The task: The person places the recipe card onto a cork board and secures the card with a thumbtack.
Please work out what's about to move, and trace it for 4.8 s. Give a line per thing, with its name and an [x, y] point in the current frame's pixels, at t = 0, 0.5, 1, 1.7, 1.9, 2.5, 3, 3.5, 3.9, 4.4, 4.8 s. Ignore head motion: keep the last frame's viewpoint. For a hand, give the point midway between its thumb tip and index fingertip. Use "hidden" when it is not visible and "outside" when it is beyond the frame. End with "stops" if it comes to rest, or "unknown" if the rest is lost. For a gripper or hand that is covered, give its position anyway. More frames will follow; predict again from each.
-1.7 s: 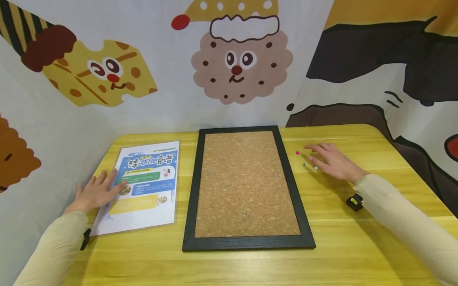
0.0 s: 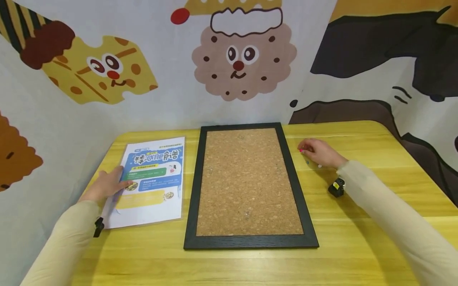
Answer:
laminated recipe card: [150, 180] [149, 181] [146, 176] [143, 154] [147, 144] [180, 148] [213, 161] [234, 165] [243, 170] [244, 173] [245, 174]
pink thumbtack: [301, 149] [301, 151] [301, 151] [300, 147] [300, 147] [300, 148] [299, 147] [294, 147] [286, 153] [280, 158] [276, 159]
left hand: [126, 175] [123, 174] [117, 162] [116, 128] [116, 122] [152, 126] [188, 137] [208, 149] [214, 159] [216, 168] [216, 171]
right hand: [302, 150] [303, 153] [304, 154] [300, 149] [299, 150] [299, 151] [299, 150] [294, 150] [286, 155] [280, 161] [277, 162]

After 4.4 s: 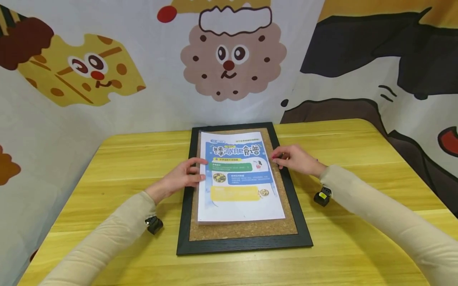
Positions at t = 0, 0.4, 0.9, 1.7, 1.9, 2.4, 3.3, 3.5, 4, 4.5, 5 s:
pink thumbtack: [273, 158] [269, 159] [264, 150] [262, 131] stops
right hand: [273, 161] [269, 162] [265, 154] [263, 134] stops

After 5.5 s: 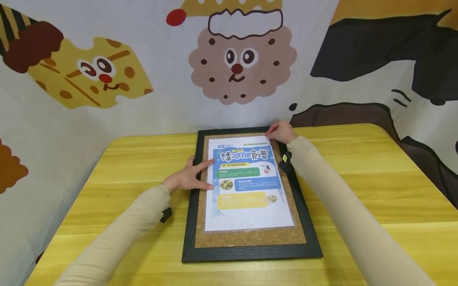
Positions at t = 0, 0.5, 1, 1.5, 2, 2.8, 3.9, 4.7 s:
blue thumbtack: hidden hidden hidden hidden [308, 166] [308, 166] [306, 163] [289, 157]
right hand: [269, 135] [269, 135] [269, 135] [272, 139] [286, 144] [303, 161] [306, 164] [289, 157]

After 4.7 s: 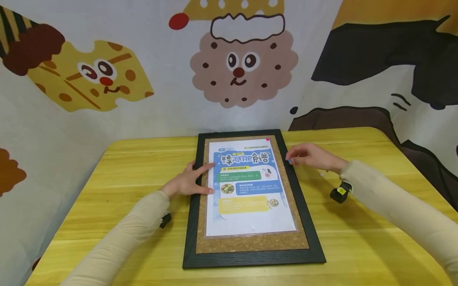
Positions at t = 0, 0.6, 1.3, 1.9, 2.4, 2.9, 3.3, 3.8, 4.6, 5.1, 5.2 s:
blue thumbtack: [291, 160] [273, 157] [251, 158] [239, 147] [230, 136] [223, 138] [212, 142] stops
right hand: [290, 160] [272, 160] [250, 161] [239, 149] [229, 137] [222, 136] [213, 141] stops

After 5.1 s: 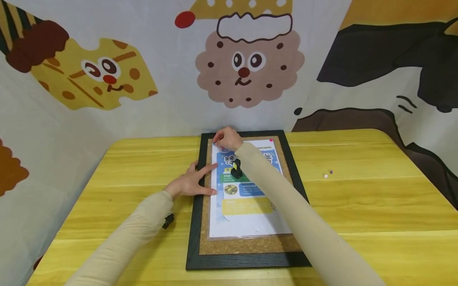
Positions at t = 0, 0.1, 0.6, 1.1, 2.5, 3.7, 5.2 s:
right hand: [215, 143] [216, 143] [216, 144] [220, 146] [261, 147] [306, 163] [334, 174]

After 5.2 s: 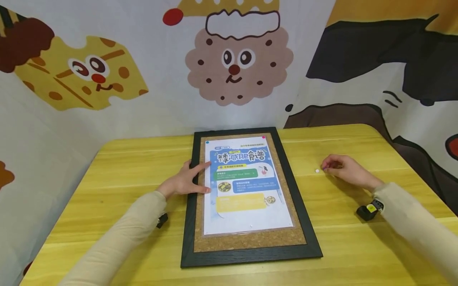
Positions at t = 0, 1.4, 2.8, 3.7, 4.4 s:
purple thumbtack: [324, 168] [287, 166] [231, 186] [214, 215] [208, 225]
right hand: [325, 169] [287, 167] [230, 190] [214, 220] [208, 230]

